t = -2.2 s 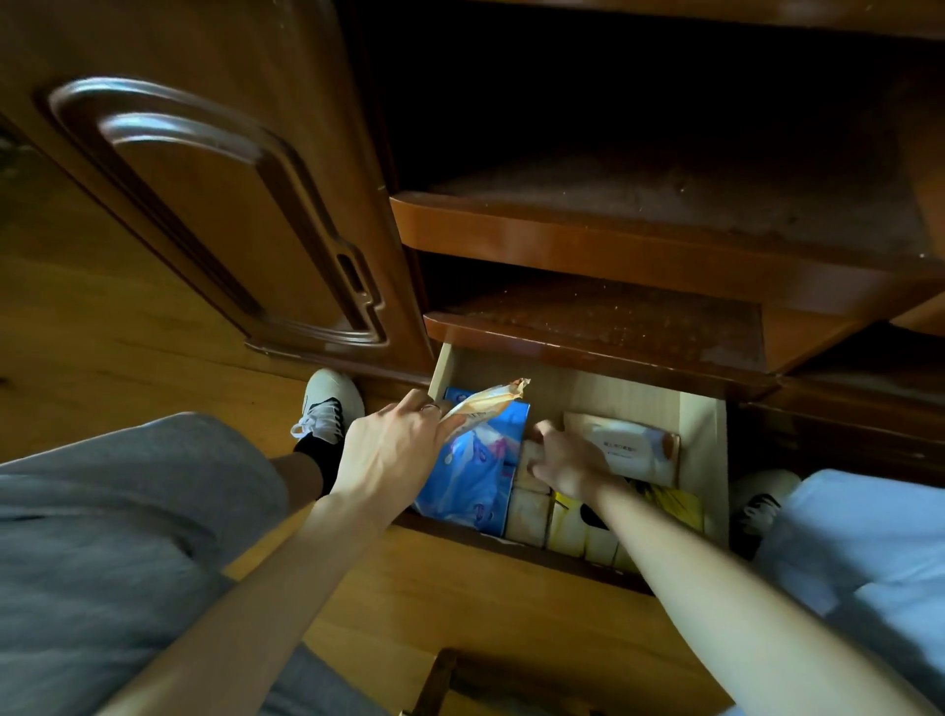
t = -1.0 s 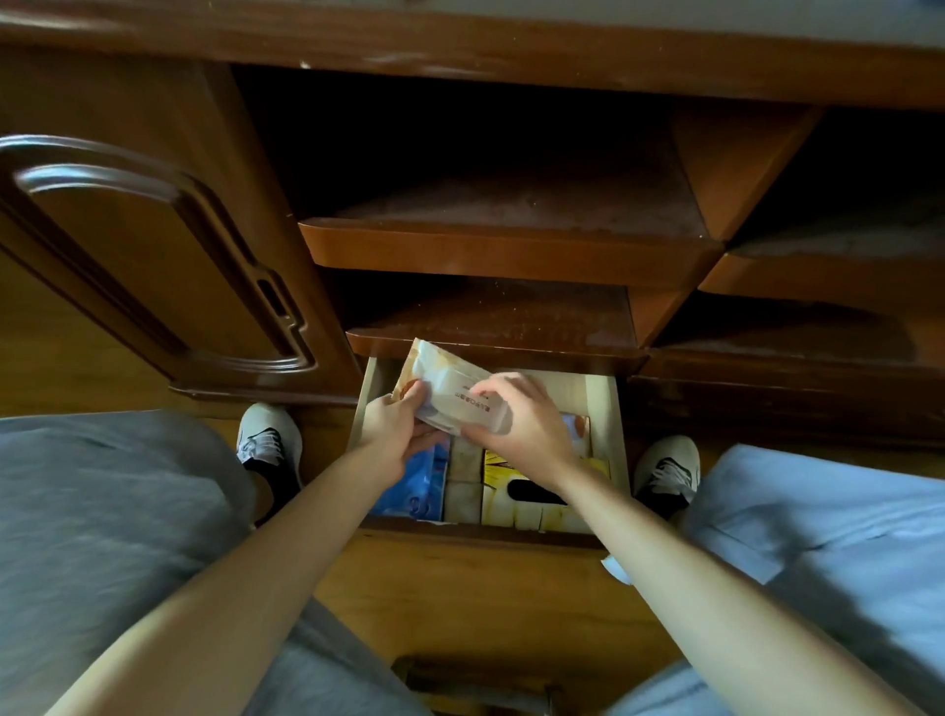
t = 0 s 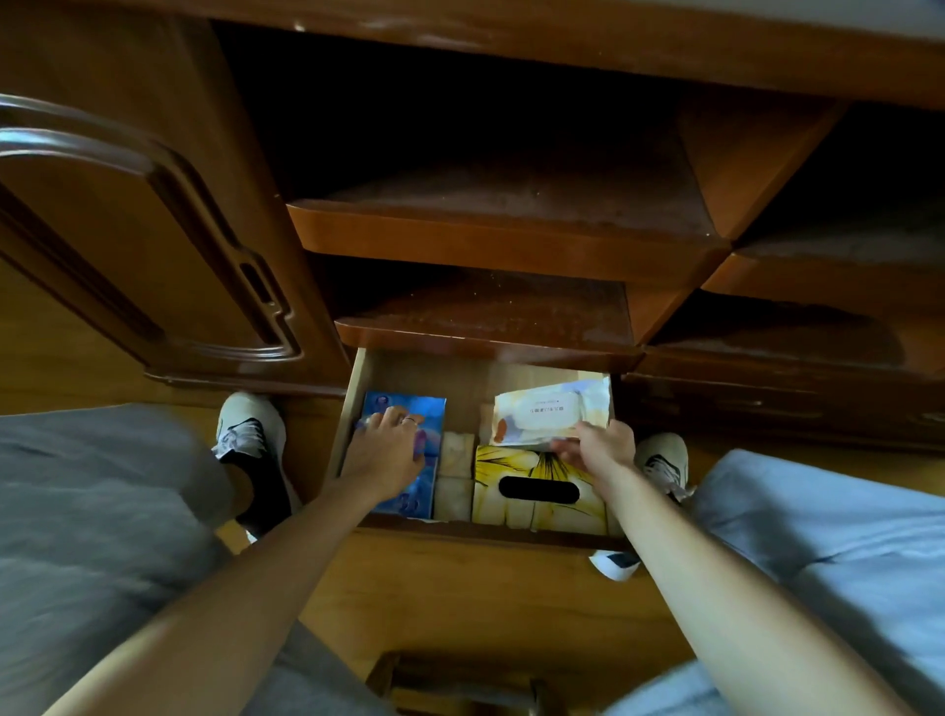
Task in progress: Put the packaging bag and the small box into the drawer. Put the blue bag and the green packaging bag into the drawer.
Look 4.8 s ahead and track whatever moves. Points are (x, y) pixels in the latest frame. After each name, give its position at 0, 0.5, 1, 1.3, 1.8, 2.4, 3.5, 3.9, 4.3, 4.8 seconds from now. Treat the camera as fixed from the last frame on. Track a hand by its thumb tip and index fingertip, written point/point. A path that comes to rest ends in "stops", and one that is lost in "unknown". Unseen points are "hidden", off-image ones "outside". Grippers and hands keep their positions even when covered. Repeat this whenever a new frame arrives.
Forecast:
cream wet wipes pack: (551, 410) (533, 420) (523, 424) (521, 428) (522, 421) (536, 431) stops
left hand: (424, 446)/(421, 413) (422, 456)/(421, 422) (420, 464)/(423, 424) (419, 463)/(422, 426) (408, 478)/(422, 433) (666, 53)/(707, 26) outside outside outside outside
right hand: (582, 426)/(578, 426) (567, 434)/(572, 434) (526, 417)/(527, 386) (523, 420)/(534, 412) (505, 424)/(508, 395) (837, 162)/(812, 165) outside outside outside outside

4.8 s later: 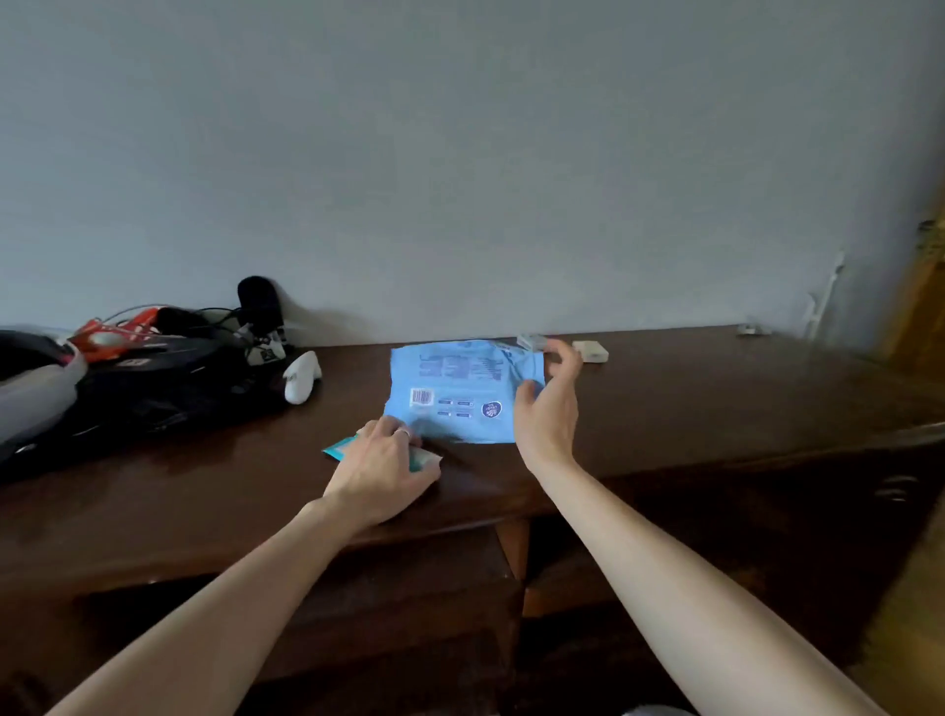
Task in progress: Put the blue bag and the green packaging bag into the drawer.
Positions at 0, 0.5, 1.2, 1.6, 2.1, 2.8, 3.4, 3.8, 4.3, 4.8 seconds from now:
green and white wipes packet: (381, 453) outside outside outside outside outside outside outside outside outside
light blue wipes bag: (464, 391) (419, 524) outside outside outside outside outside outside outside outside
left hand: (436, 459)/(414, 438) (262, 634)/(257, 601) outside outside outside outside outside outside outside outside
right hand: (535, 387)/(542, 347) (514, 563)/(490, 525) outside outside outside outside outside outside outside outside

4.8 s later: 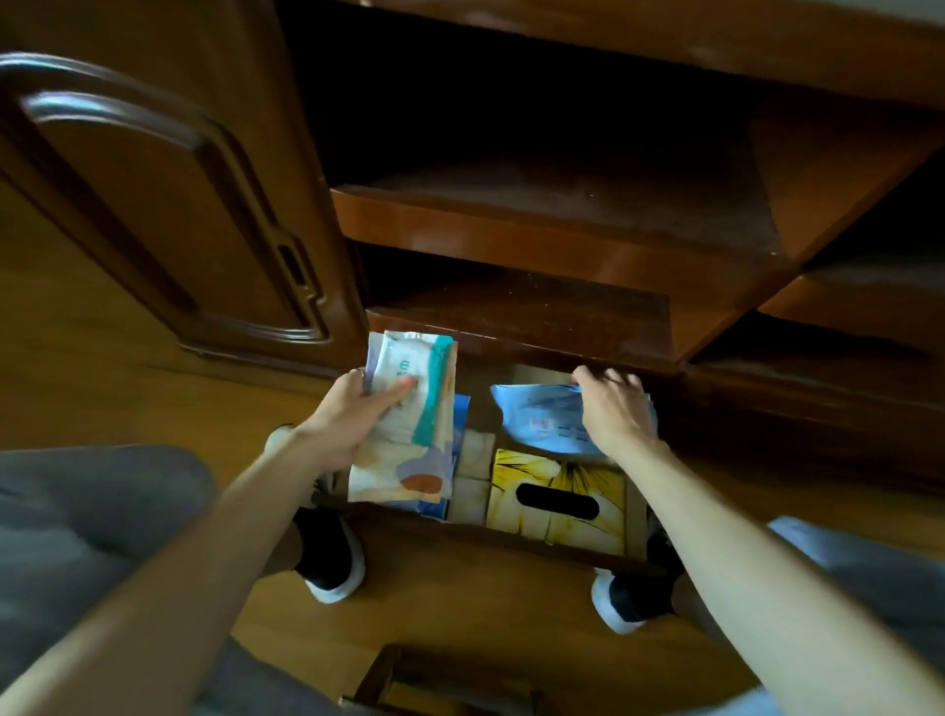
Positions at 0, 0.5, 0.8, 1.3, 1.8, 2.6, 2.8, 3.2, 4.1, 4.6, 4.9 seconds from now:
cream wet wipes pack: (405, 428) (417, 406) (420, 406) (415, 404) (437, 397) (429, 419) (435, 414) (447, 411) (460, 420) (479, 438) (526, 455)
cream wet wipes pack: hidden (450, 419) (453, 422) (443, 422) (469, 416) (470, 414) (469, 416) (473, 421) (497, 429) hidden hidden
green and white wipes packet: (413, 387) (395, 377) (398, 380) (387, 379) (412, 373) (408, 378) (410, 377) (422, 377) (444, 380) (466, 384) (520, 421)
light blue wipes bag: (564, 416) (560, 420) (558, 422) (557, 414) (561, 422) (583, 420) (576, 405) (570, 413) (574, 411) (562, 401) (562, 401)
left hand: (416, 377)/(409, 387) (397, 371)/(424, 395) (400, 373)/(422, 397) (388, 375)/(410, 397) (417, 366)/(433, 387) (412, 369)/(430, 389) (413, 369)/(431, 388) (422, 372)/(439, 391) (445, 373)/(455, 392) (482, 397)/(467, 400) (492, 417)/(489, 424)
right hand: (600, 401)/(581, 380) (576, 399)/(561, 365) (572, 411)/(561, 381) (570, 391)/(564, 394) (570, 414)/(569, 390) (561, 434)/(555, 419) (555, 409)/(550, 394) (556, 425)/(578, 392) (544, 426)/(558, 403) (479, 402)/(506, 398) (526, 428)/(527, 436)

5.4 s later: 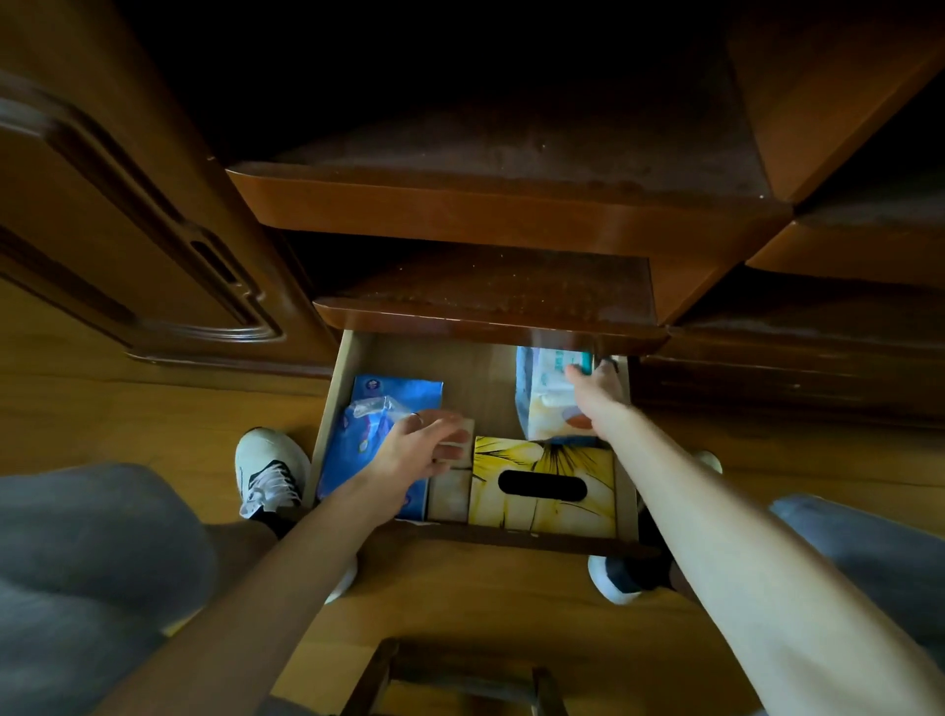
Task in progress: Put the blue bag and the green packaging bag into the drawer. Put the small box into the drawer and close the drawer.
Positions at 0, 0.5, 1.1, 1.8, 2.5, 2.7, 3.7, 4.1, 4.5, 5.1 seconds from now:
green and white wipes packet: (563, 372) (561, 375) (571, 366) (579, 390) stops
left hand: (460, 419)/(462, 420) (469, 441)/(467, 432) (489, 498)/(498, 480) (496, 491)/(500, 473) (483, 507)/(490, 469) (481, 512)/(485, 474) outside outside outside outside
right hand: (575, 362)/(590, 369) (573, 389)/(576, 357) (519, 390)/(544, 349) (522, 401)/(518, 370) (551, 417)/(564, 387) (568, 423)/(564, 423) outside outside outside outside

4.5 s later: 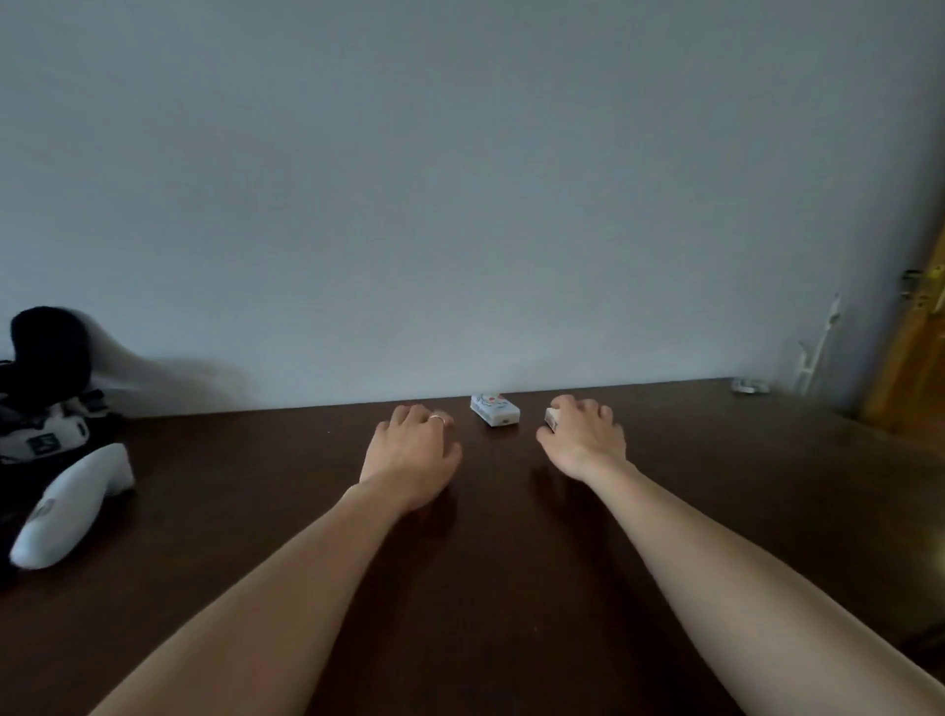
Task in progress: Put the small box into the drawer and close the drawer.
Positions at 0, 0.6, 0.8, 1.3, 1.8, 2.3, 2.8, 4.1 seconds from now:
small blue-white patterned box: (495, 409) (475, 404) (473, 417) (428, 500) hidden hidden outside outside
small yellow-white box: (554, 419) (479, 395) (477, 407) (458, 463) hidden hidden outside outside
left hand: (457, 444)/(449, 422) (458, 448)/(436, 420) (447, 442)/(430, 413) (340, 490)/(343, 511) unknown
right hand: (542, 425)/(556, 404) (470, 410)/(480, 394) (473, 420)/(476, 402) (418, 473)/(457, 429) unknown

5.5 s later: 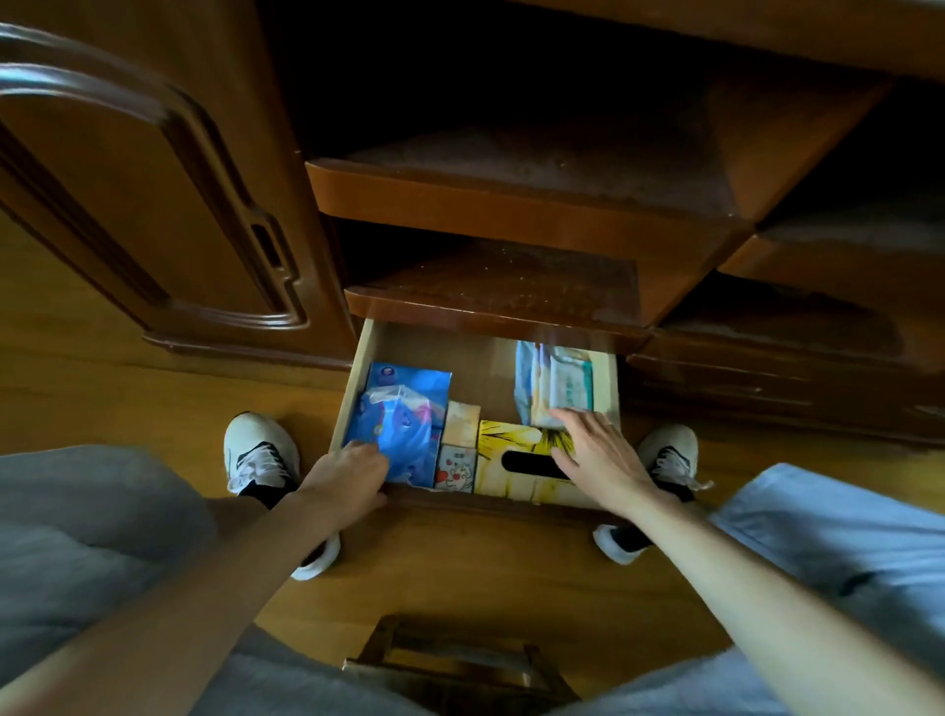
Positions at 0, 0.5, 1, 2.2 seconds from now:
wooden drawer: (480, 418) (487, 424) (490, 403) (500, 351)
left hand: (390, 492)/(382, 471) (386, 491)/(394, 469) (393, 462)/(404, 435) (416, 353)/(413, 289)
right hand: (552, 446)/(551, 410) (569, 520)/(564, 496) (562, 495)/(557, 468) (571, 380)/(589, 318)

